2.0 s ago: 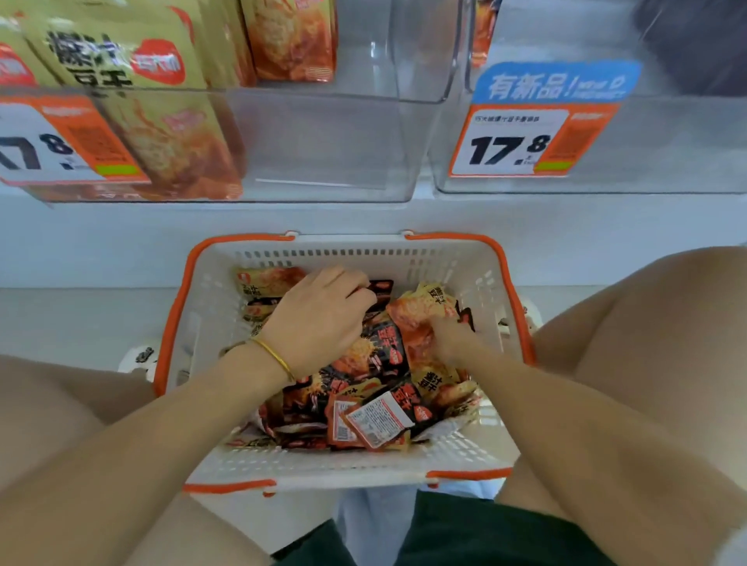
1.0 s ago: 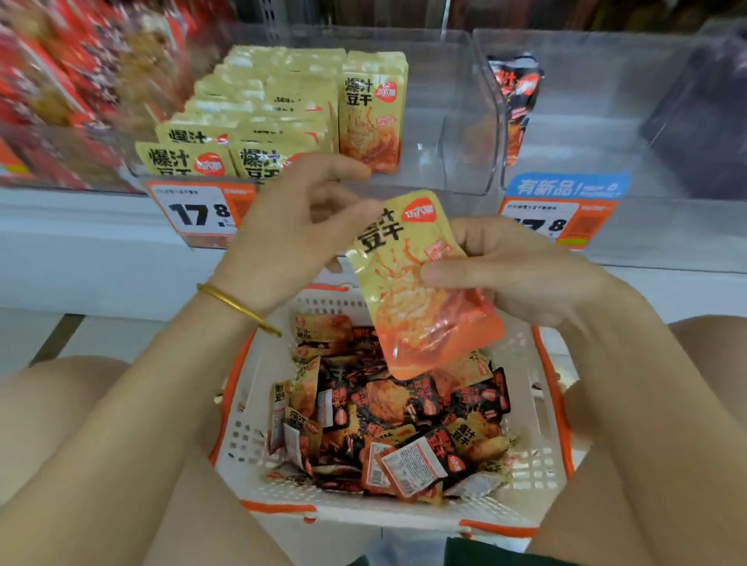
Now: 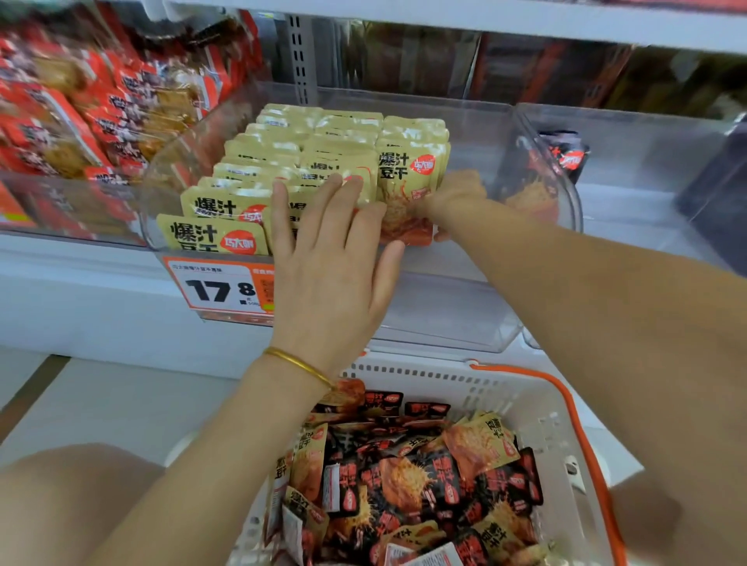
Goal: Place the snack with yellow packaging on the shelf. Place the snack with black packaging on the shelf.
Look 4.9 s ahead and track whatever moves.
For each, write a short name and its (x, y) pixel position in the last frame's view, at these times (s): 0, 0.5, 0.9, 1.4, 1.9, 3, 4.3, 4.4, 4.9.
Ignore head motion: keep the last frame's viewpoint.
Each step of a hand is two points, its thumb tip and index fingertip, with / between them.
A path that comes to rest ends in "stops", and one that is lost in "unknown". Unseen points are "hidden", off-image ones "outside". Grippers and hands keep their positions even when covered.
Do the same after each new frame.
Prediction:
yellow snack packet: (410, 190) (446, 250) (446, 250) (446, 250) (446, 250) hidden hidden hidden hidden
yellow snack packet: (481, 445) (481, 445) (460, 448) (464, 438) (427, 450) (409, 195) (402, 201) stops
black snack packet: (449, 554) (449, 554) (449, 554) (449, 554) (449, 554) (449, 554) (449, 554) (449, 554) (465, 445)
left hand: (390, 237)/(373, 217) (446, 423)/(452, 412) (424, 436)/(432, 426) (441, 446)/(435, 406) (428, 419)/(432, 385) (381, 254)/(373, 222) (436, 427)/(451, 413) (441, 430)/(452, 418) (482, 462)/(487, 446)
right hand: (402, 204)/(434, 189) (488, 431)/(495, 438) (493, 467)/(468, 413) (448, 415)/(461, 422) (459, 453)/(444, 417) (422, 203)/(428, 198) (459, 540)/(486, 539) (471, 540)/(489, 542) (521, 406)/(532, 445)

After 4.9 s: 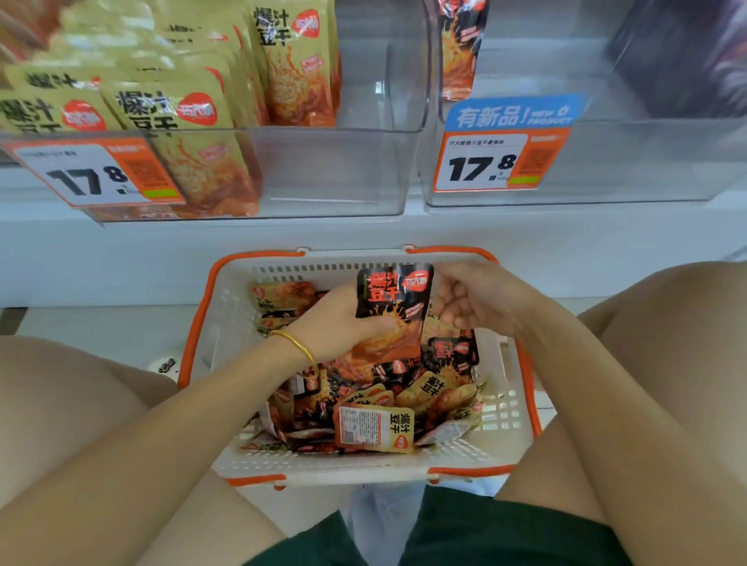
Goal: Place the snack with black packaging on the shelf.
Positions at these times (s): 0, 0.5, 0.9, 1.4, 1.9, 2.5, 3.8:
black snack packet: (392, 313) (495, 216) outside (462, 43) (458, 28) stops
yellow snack packet: (420, 392) (420, 392) (420, 392) (420, 392) (420, 392) (420, 392) (410, 347)
left hand: (395, 318)/(401, 305) (515, 200)/(516, 178) (515, 5)/(471, 14) (470, 44)/(441, 62) (458, 49)/(443, 49) (434, 161)/(455, 144) (400, 346)/(398, 317)
right hand: (431, 267)/(438, 296) (519, 236)/(502, 203) outside (472, 54)/(483, 44) (448, 53)/(477, 50) (547, 116)/(575, 102) (414, 310)/(418, 315)

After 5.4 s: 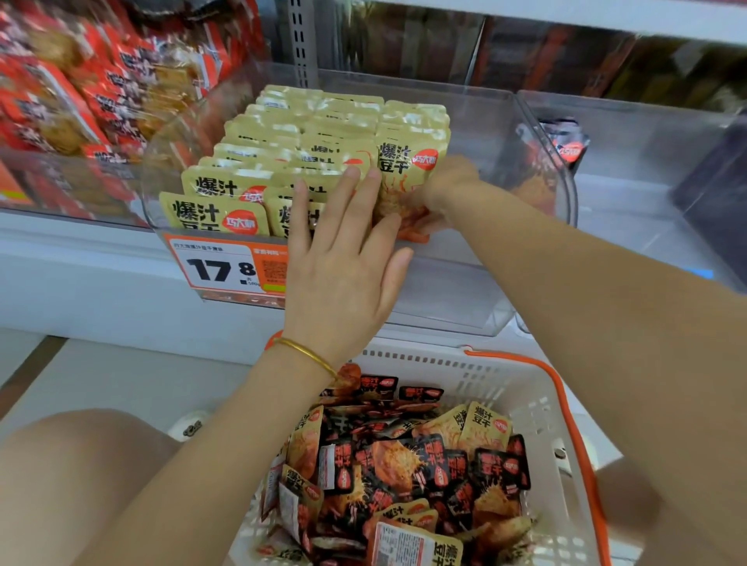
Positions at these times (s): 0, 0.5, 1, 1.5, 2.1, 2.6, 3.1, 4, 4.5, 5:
yellow snack packet: (407, 187) (414, 203) (414, 203) (414, 203) (414, 203) hidden hidden hidden hidden hidden
yellow snack packet: (414, 546) (414, 546) (415, 559) (438, 416) (490, 207) (411, 192) (405, 194) (412, 212) stops
yellow snack packet: hidden hidden hidden (412, 543) (412, 543) (412, 543) (412, 543) (408, 536) (421, 450) (482, 305)
left hand: (401, 237)/(386, 217) (393, 328)/(409, 301) (404, 436)/(415, 423) (427, 414)/(439, 392) (369, 192)/(371, 185) (375, 243)/(370, 190) (374, 244)/(368, 189) (409, 434)/(416, 413) (427, 410)/(422, 396) (391, 228)/(403, 205)
right hand: (397, 203)/(407, 204) (468, 225)/(488, 205) (432, 546)/(449, 543) (445, 406)/(443, 425) (493, 248)/(480, 227) (414, 218)/(421, 208) (416, 216)/(427, 218) (423, 510)/(421, 500) (449, 408)/(449, 411) (508, 293)/(477, 295)

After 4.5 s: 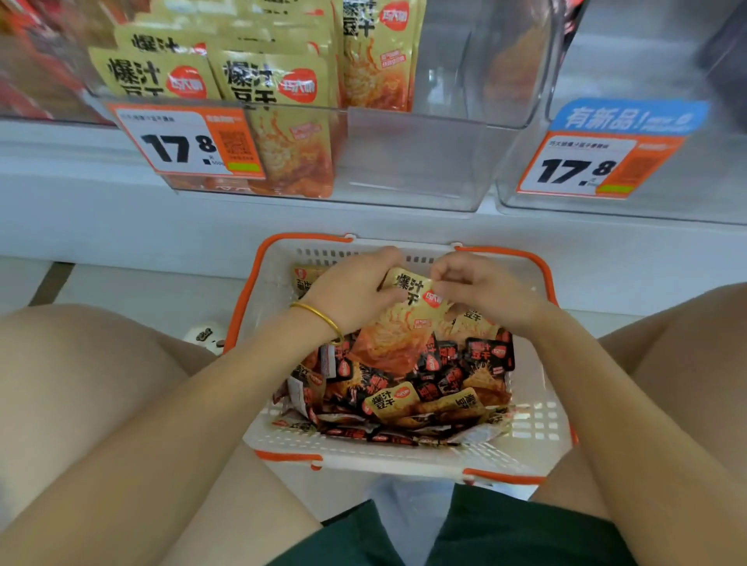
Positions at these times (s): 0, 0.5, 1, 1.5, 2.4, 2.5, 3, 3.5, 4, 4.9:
yellow snack packet: (400, 321) (430, 126) (386, 58) (387, 61) (384, 57) (384, 57) (384, 57) (384, 57) hidden hidden
yellow snack packet: (391, 401) (391, 401) (391, 401) (391, 401) (391, 401) (388, 399) (394, 322) (458, 168) (392, 62) (381, 59)
left hand: (408, 289)/(403, 277) (331, 47)/(347, 22) (340, 108)/(333, 43) (340, 108)/(334, 41) (375, 284)/(375, 270) (376, 283)/(378, 269) (397, 297)/(393, 277) (385, 96)/(389, 86) (347, 84)/(316, 28) (365, 202)/(371, 188)
right hand: (430, 288)/(430, 290) (463, 117)/(435, 131) (395, 84)/(405, 67) (392, 84)/(406, 92) (398, 375)/(402, 364) (400, 395)/(402, 384) (418, 288)/(421, 294) (459, 157)/(445, 145) (393, 82)/(407, 62) (401, 136)/(441, 100)

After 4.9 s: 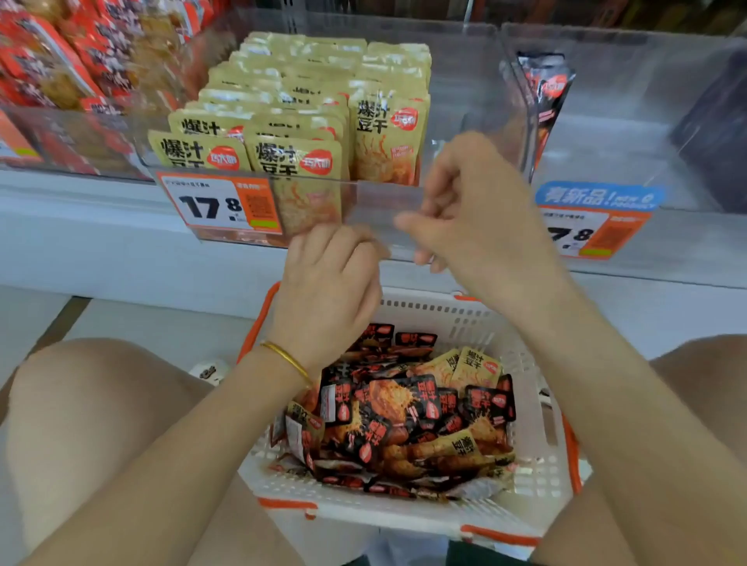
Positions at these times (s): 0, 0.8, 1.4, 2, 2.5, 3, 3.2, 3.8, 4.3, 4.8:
yellow snack packet: (445, 447) (439, 442) (416, 338) (405, 98) (388, 147) stops
black snack packet: (403, 398) (403, 398) (403, 398) (403, 398) (403, 398) (403, 398) (403, 398) (401, 404) (455, 388) outside
left hand: (369, 263)/(375, 250) (392, 334)/(385, 338) (409, 325)/(396, 325) (347, 185)/(338, 151) (356, 191)/(350, 148) (372, 262)/(381, 244) (379, 310)/(387, 299) (389, 327)/(390, 326) (464, 346)/(457, 311) (674, 119)/(673, 83)
right hand: (401, 212)/(433, 189) (457, 418)/(453, 425) (437, 302)/(424, 308) (412, 103)/(417, 98) (383, 168)/(409, 165) (408, 227)/(441, 254) (414, 376)/(430, 395) (419, 415)/(438, 419) (474, 353)/(473, 346) (742, 171)/outside

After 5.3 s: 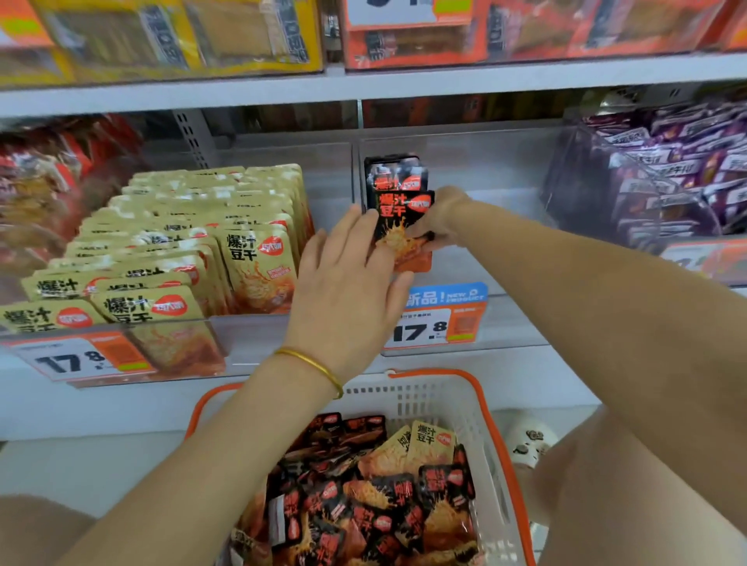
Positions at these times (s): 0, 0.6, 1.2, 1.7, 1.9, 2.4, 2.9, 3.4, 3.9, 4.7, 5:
black snack packet: (403, 229) (395, 215) (395, 216) (395, 216) (395, 216) (395, 216) (395, 216) (395, 216) (395, 216) hidden hidden
black snack packet: (445, 502) (445, 502) (445, 502) (445, 502) (445, 502) (447, 515) (419, 455) (482, 229) (402, 232) (397, 222) (397, 222)
left hand: (403, 272)/(381, 271) (400, 269)/(383, 260) (399, 312)/(404, 289) (383, 430)/(394, 415) (379, 440)/(391, 424) (377, 454)/(384, 439) (411, 442)/(407, 425) (404, 264)/(401, 252) (406, 270)/(386, 247) (413, 310)/(414, 288) (383, 432)/(390, 417)
right hand: (399, 236)/(414, 223) (395, 222)/(423, 220) (441, 339)/(466, 342) (425, 464)/(439, 471) (442, 468)/(454, 473) (453, 480)/(439, 467) (425, 433)/(429, 426) (479, 228)/(488, 224) (406, 231)/(422, 236) (438, 215)/(479, 219) (415, 428)/(428, 440)

